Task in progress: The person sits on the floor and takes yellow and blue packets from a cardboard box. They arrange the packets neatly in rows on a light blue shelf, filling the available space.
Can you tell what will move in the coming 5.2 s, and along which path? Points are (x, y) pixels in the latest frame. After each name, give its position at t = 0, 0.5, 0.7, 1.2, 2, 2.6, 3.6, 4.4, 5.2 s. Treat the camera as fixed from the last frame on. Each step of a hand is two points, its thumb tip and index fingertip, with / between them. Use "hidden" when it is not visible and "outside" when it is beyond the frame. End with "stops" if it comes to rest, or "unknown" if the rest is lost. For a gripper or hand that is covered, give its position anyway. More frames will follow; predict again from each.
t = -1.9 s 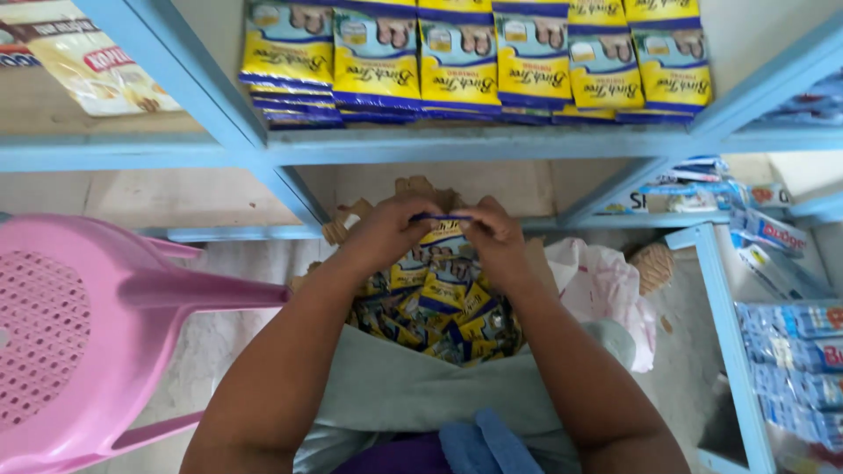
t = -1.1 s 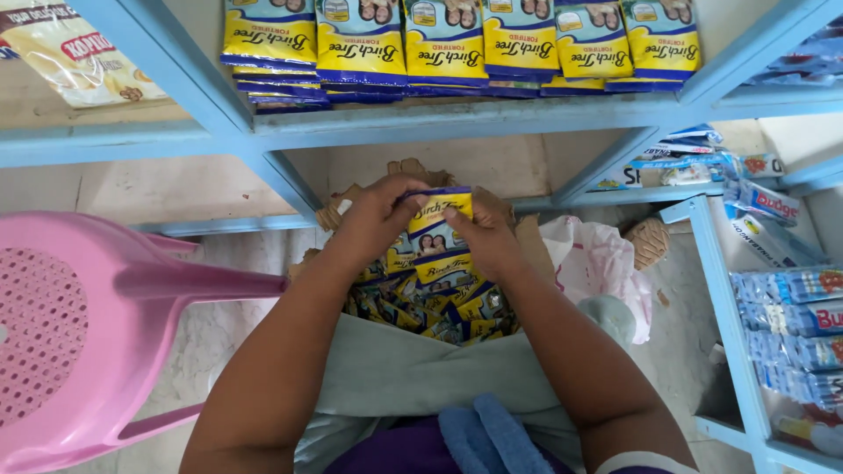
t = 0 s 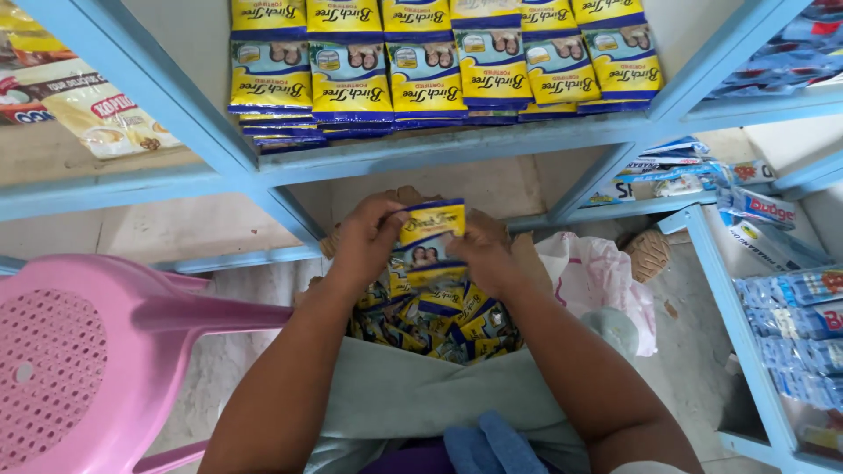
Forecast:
yellow and blue Birch Tree twin sachet: (432, 265) (413, 251) (408, 251) (423, 277) (472, 218) (544, 118) (625, 19) (637, 41) (652, 30)
left hand: (403, 217)/(401, 213) (364, 200)/(361, 202) (360, 196)/(359, 201) (406, 229)/(407, 212) (404, 241)/(407, 221) (446, 129)/(443, 105) outside (573, 72)/(573, 54) (601, 74)/(604, 44)
right hand: (446, 236)/(435, 229) (425, 289)/(414, 272) (421, 301)/(402, 275) (431, 258)/(423, 248) (540, 199)/(530, 192) (610, 142)/(607, 135) (584, 118)/(584, 115) (598, 124)/(621, 113) (587, 119)/(611, 88)

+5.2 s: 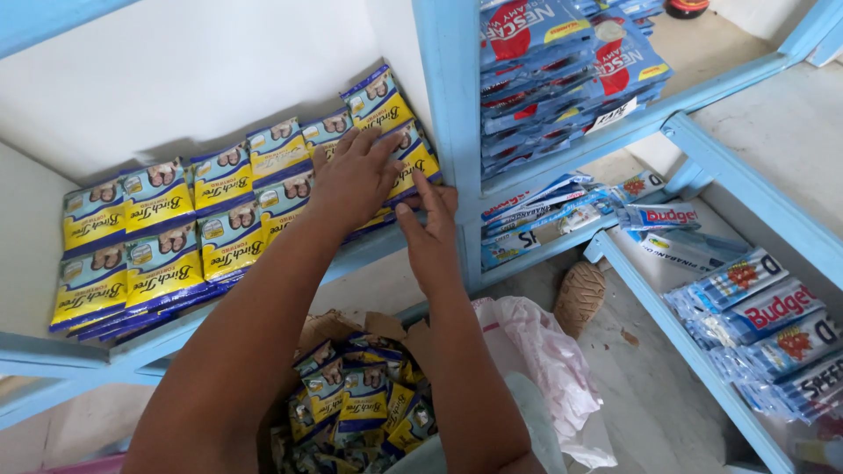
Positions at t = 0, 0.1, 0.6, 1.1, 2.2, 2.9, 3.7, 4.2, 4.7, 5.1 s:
yellow and blue Birch Tree twin sachet: (395, 129) (397, 129) (394, 129) (403, 124) (333, 226) stops
yellow and blue Birch Tree twin sachet: hidden hidden hidden hidden hidden hidden hidden (370, 412) (310, 413) (320, 429)
left hand: (397, 165)/(396, 137) (408, 170)/(408, 137) (412, 163)/(412, 136) (407, 133)/(399, 101) (338, 316)/(344, 294) (311, 458)/(326, 432) (279, 465)/(290, 435) (275, 446)/(279, 425) (269, 431)/(266, 393) (289, 399)/(295, 398)
right hand: (399, 210)/(415, 173) (400, 209)/(414, 172) (399, 209)/(417, 171) (396, 209)/(420, 172) (422, 223)/(443, 195) (300, 363)/(304, 363) (377, 456)/(372, 451) (381, 405)/(378, 398) (332, 383)/(323, 367) (330, 386)/(323, 376)

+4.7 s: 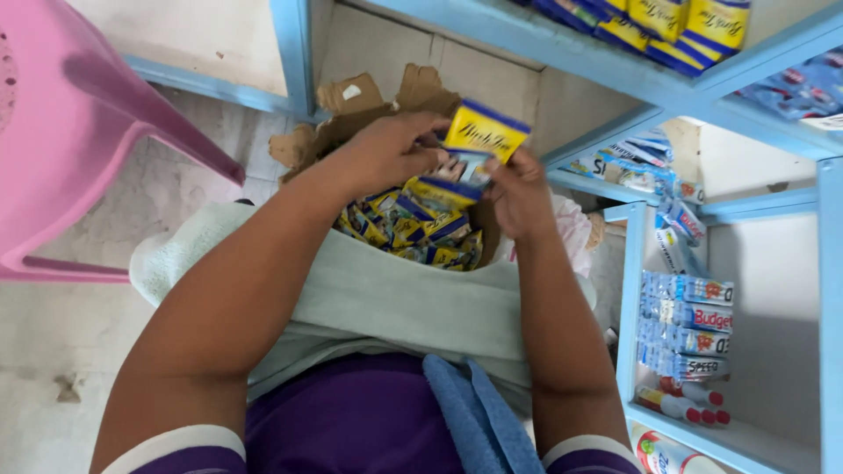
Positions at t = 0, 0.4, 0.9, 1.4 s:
yellow and blue Birch Tree twin sachet: (464, 171) (467, 189) (454, 184) (497, 153)
left hand: (442, 160)/(448, 127) (479, 148)/(467, 151) (460, 102)/(454, 123) (471, 165)/(462, 154)
right hand: (488, 161)/(485, 143) (498, 163)/(490, 150) (449, 188)/(455, 162) (530, 145)/(511, 127)

